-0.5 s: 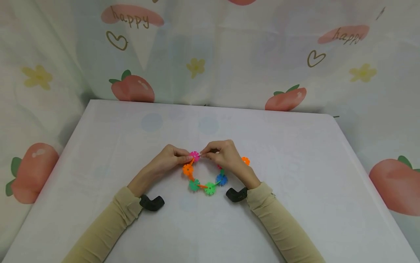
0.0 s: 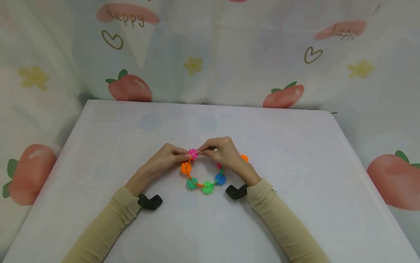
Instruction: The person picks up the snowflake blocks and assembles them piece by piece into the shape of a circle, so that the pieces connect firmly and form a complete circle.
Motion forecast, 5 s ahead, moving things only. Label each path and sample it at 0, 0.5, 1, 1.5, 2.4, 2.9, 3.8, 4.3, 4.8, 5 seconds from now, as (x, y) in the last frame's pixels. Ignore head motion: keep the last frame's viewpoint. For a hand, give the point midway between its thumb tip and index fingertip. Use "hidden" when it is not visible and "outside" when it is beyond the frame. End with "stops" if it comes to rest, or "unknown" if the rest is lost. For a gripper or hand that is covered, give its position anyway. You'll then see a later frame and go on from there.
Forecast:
orange snowflake block: (245, 159) (245, 159) (245, 159) (244, 159) (229, 146) (207, 144) (203, 148) stops
right hand: (207, 153) (229, 146) (250, 153) (251, 160) (237, 145) (214, 143) (210, 146) (208, 149) (214, 147) (221, 155)

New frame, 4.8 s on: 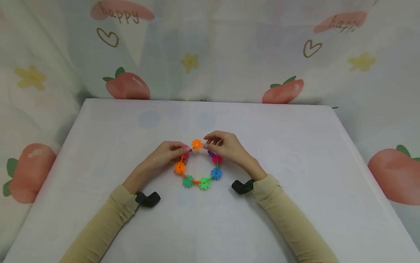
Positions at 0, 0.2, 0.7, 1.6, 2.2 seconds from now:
right hand: (212, 144) (219, 152) (216, 152) (209, 156) (209, 157)

